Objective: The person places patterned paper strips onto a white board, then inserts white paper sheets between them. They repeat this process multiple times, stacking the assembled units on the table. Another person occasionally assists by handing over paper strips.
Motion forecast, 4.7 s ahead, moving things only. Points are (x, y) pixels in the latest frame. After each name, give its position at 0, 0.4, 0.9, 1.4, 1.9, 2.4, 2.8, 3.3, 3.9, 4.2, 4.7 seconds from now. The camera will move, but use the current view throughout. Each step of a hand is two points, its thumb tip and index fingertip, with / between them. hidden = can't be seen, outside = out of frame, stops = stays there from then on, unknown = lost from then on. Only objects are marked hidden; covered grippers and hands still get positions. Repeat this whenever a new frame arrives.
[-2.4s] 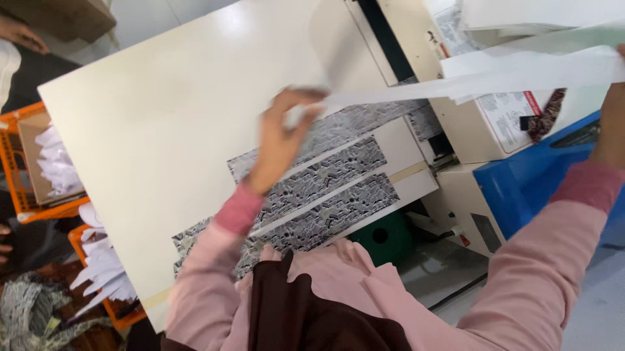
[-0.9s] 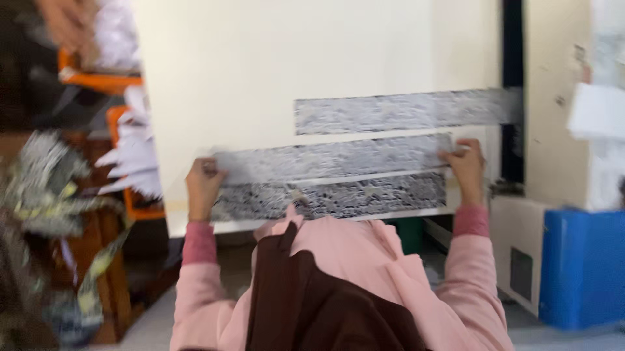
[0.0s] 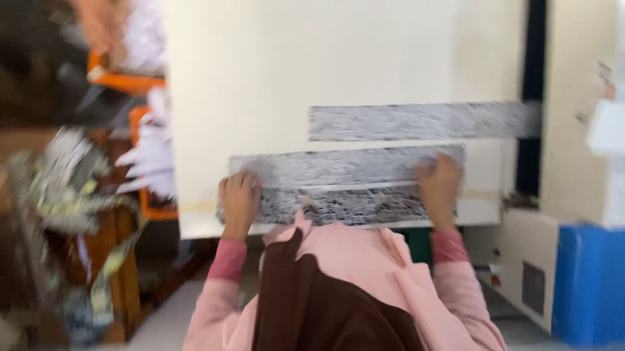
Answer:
black-and-white patterned strip: (347, 167) (389, 169) (426, 168) (436, 169) (446, 161) stops
translucent white strip: (347, 167) (405, 172) (440, 169) (443, 169) (446, 161) stops
black-and-white patterned strip: (337, 206) (337, 206) (337, 206) (337, 206) (347, 213) (344, 214) (343, 209) (347, 208) (333, 208) (272, 174) (249, 165)
left hand: (258, 183)/(254, 175) (304, 195)/(303, 177) (339, 198)/(336, 174) (345, 202)/(344, 181) (345, 216)/(344, 204) (343, 211)/(346, 206) (343, 211)/(346, 206) (349, 210)/(350, 206) (270, 208)/(269, 202) (185, 169)/(183, 167) (148, 161)/(135, 155)
right hand: (421, 165)/(439, 157) (445, 158)/(485, 154) (477, 151)/(524, 156) (476, 152)/(522, 153) (401, 212)/(399, 190) (426, 160)/(450, 142) (474, 112)/(521, 112) (381, 205)/(379, 182) (418, 221)/(426, 213) (367, 180)/(370, 172) (352, 163)/(364, 143)

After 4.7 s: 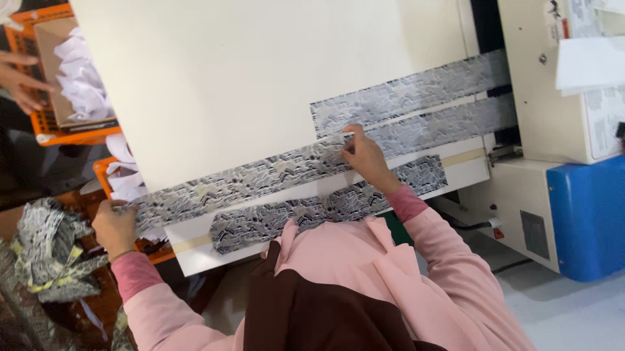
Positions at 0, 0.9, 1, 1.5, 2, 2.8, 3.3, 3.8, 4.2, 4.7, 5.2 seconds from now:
black-and-white patterned strip: (239, 182) (234, 194) stops
translucent white strip: (592, 63) outside outside outside (361, 145) (232, 180) (228, 183) (215, 185) (205, 185) (228, 183) (236, 182)
left hand: (134, 204)/(119, 202) (295, 191)/(297, 175) (296, 189)/(298, 173) (398, 162)/(410, 132) (302, 142)/(304, 135) (145, 206)/(139, 201) (133, 212)/(124, 209) (113, 211)/(107, 207) (85, 227)/(82, 223) (127, 214)/(118, 209) (139, 213)/(127, 205)
right hand: (342, 153)/(349, 130) (564, 91)/(568, 81) (568, 90)/(575, 82) (516, 124)/(517, 116) (425, 159)/(430, 151) (347, 155)/(355, 134) (346, 155)/(359, 135) (335, 153)/(344, 141) (345, 139)/(353, 142) (340, 155)/(355, 139) (344, 148)/(359, 130)

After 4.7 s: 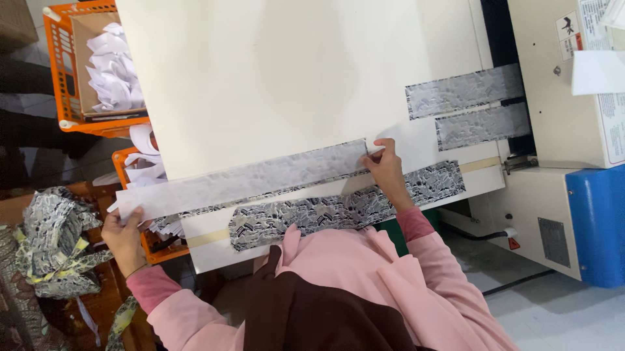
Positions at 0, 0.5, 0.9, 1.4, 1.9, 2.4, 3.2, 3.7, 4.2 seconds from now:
black-and-white patterned strip: (259, 193) (259, 193) (259, 193) (259, 193) (259, 193) (326, 166) (388, 71) (402, 67) (412, 70)
translucent white strip: (249, 178) (255, 179) (316, 154) (320, 154) (319, 161) (323, 166) (382, 74) (399, 69) (412, 70)
left hand: (139, 206)/(129, 200) (152, 206)/(140, 197) (214, 186)/(200, 179) (216, 190)/(195, 184) (214, 193)/(192, 188) (255, 204)/(242, 190) (318, 124)/(303, 99) (336, 120)/(322, 94) (349, 169)/(345, 150)
right hand: (362, 159)/(377, 144) (365, 153)/(381, 137) (421, 136)/(440, 119) (421, 135)/(440, 117) (423, 135)/(437, 127) (375, 153)/(402, 136) (431, 47)/(470, 32) (426, 67)/(464, 47) (399, 159)/(411, 138)

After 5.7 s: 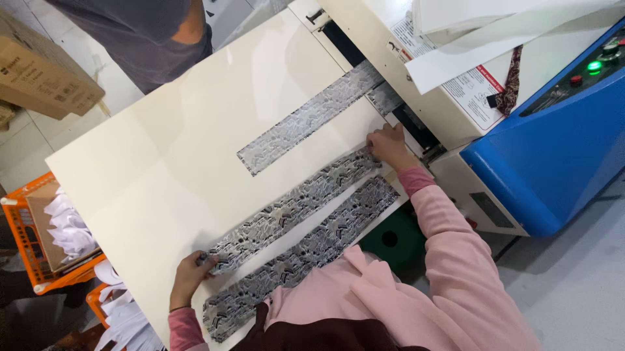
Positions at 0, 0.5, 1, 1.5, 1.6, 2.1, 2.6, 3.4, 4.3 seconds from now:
black-and-white patterned strip: (291, 212) (379, 160) stops
translucent white strip: (508, 41) (520, 26) (521, 33) (533, 23) (532, 27) (548, 18) (474, 35) (286, 211) (279, 212)
left hand: (220, 258)/(214, 262) (215, 249)/(199, 242) (373, 113)/(375, 90) (444, 63)/(444, 54) (449, 59)/(445, 53) (468, 46)/(472, 39) (374, 56)/(374, 50) (207, 276)/(205, 273) (195, 279)/(182, 273)
right hand: (367, 146)/(370, 142) (432, 80)/(433, 68) (444, 65)/(451, 61) (454, 70)/(489, 50) (444, 77)/(468, 65) (480, 48)/(501, 55) (580, 30)/(577, 16) (361, 153)/(362, 151) (361, 147)/(356, 142)

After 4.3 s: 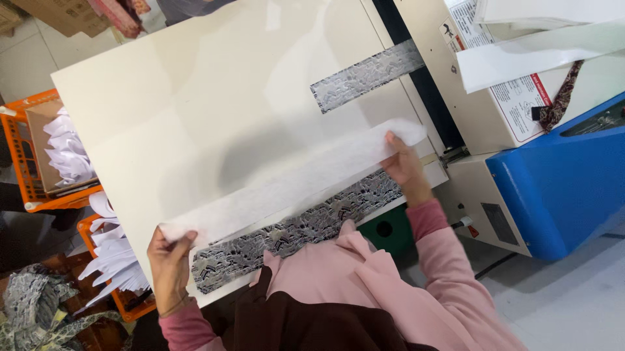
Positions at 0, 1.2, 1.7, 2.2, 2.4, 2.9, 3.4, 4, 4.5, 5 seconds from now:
black-and-white patterned strip: (411, 156) (411, 156) (301, 173) (335, 169) (348, 168) (358, 168) (380, 158) stops
translucent white strip: (291, 185) (320, 166) (318, 169) (333, 171) (345, 170) (357, 170) (380, 158) stops
left hand: (193, 234)/(181, 225) (213, 215)/(195, 212) (212, 220)/(196, 214) (273, 221)/(260, 204) (291, 217)/(280, 197) (305, 225)/(295, 214) (308, 234)/(310, 226) (303, 233)/(300, 227) (310, 229)/(307, 223) (309, 246)/(307, 234)
right hand: (387, 136)/(382, 130) (390, 125)/(403, 110) (391, 129)/(401, 117) (371, 142)/(405, 127) (388, 136)/(427, 124) (401, 137)/(432, 125) (334, 226)/(325, 215) (389, 214)/(387, 203) (399, 208)/(401, 197) (342, 239)/(341, 226)

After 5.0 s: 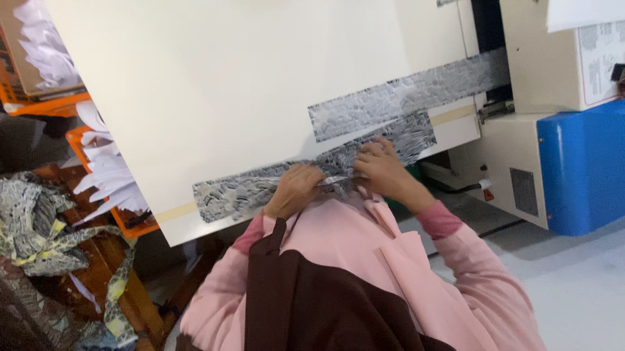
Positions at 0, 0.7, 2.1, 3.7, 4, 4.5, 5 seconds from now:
black-and-white patterned strip: (327, 171) (299, 88) (285, 89) stops
translucent white strip: hidden outside outside (587, 16) (594, 1) (369, 47) (291, 94)
left hand: (322, 186)/(321, 173) (194, 126)/(190, 121) (527, 48)/(561, 37) (388, 65)/(396, 57) (436, 83)/(450, 70) (214, 59)/(213, 72) (188, 122)/(188, 131)
right hand: (356, 183)/(357, 169) (400, 52)/(411, 38) (560, 61)/(577, 59) outside (573, 47)/outside (515, 56)/(538, 24) (392, 44)/(395, 45)

